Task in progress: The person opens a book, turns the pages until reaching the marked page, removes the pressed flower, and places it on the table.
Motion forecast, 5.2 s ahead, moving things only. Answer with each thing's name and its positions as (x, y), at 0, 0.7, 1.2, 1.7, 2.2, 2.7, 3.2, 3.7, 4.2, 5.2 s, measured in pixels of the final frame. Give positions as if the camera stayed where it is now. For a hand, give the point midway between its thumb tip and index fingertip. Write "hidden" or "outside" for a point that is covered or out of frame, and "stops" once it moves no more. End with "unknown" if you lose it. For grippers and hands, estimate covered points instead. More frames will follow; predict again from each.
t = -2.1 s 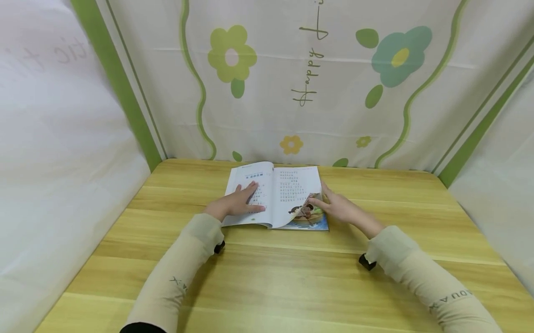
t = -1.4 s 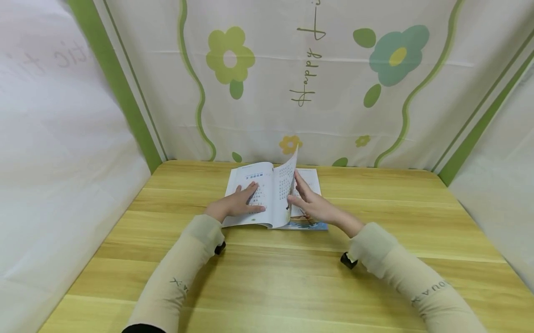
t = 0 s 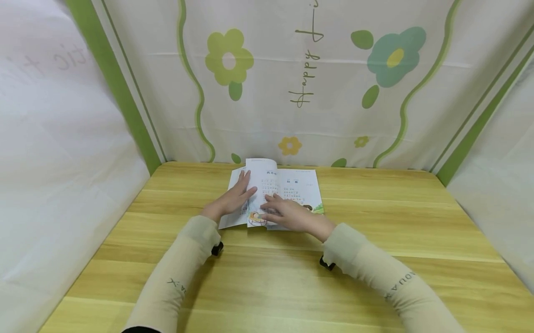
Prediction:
left hand: (252, 179) (262, 190) (261, 190) (260, 192) (265, 195) unknown
right hand: (260, 213) (256, 217) (281, 220) (303, 224) (314, 224) (317, 220) (315, 209) (317, 184) (297, 190) (267, 205)

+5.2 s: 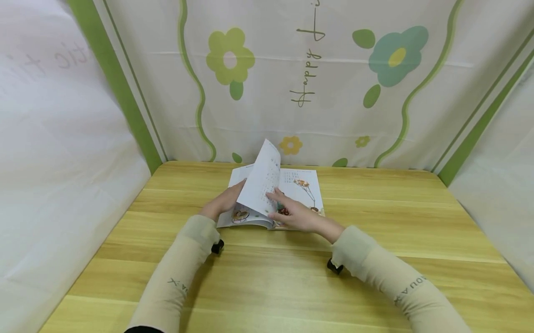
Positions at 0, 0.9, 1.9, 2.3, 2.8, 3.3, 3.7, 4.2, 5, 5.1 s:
left hand: (249, 180) (253, 186) (266, 196) (266, 199) unknown
right hand: (267, 205) (260, 215) (267, 216) (284, 210) (308, 189) (312, 194) (312, 199) (314, 202) (314, 197) (315, 197)

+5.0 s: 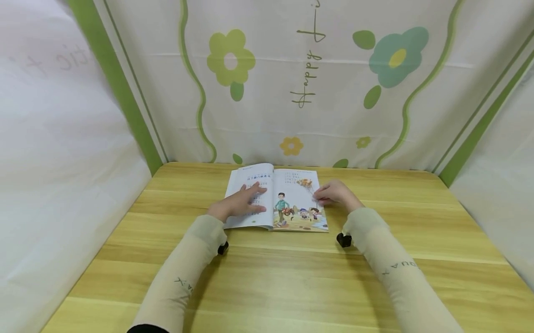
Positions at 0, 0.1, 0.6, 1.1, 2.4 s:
pressed orange flower: (308, 187) (309, 186) (325, 186) (343, 186) (352, 191)
right hand: (315, 198) (316, 197) (330, 193) (349, 196) (359, 197)

